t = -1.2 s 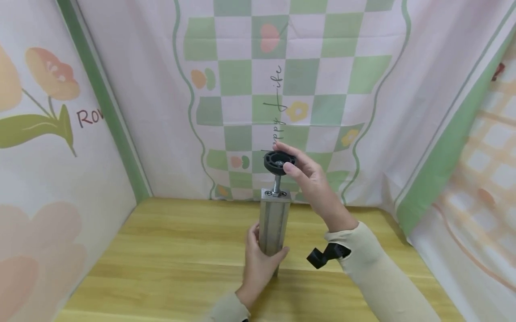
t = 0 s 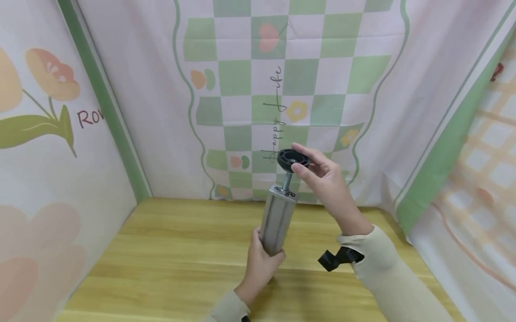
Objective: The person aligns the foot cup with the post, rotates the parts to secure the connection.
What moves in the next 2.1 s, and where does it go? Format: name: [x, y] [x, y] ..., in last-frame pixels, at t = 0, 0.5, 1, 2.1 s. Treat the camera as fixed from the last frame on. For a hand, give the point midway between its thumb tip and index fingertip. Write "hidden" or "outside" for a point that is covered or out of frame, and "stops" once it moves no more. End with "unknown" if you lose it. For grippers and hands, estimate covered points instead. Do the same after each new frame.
silver aluminum post: [275, 229] [271, 233] [258, 244] [252, 270]
black foot cup with threaded stem: [293, 163] [328, 179] [335, 216] [330, 274]
left hand: [287, 238] [277, 236] [265, 248] [261, 270]
right hand: [306, 156] [343, 171] [349, 206] [341, 269]

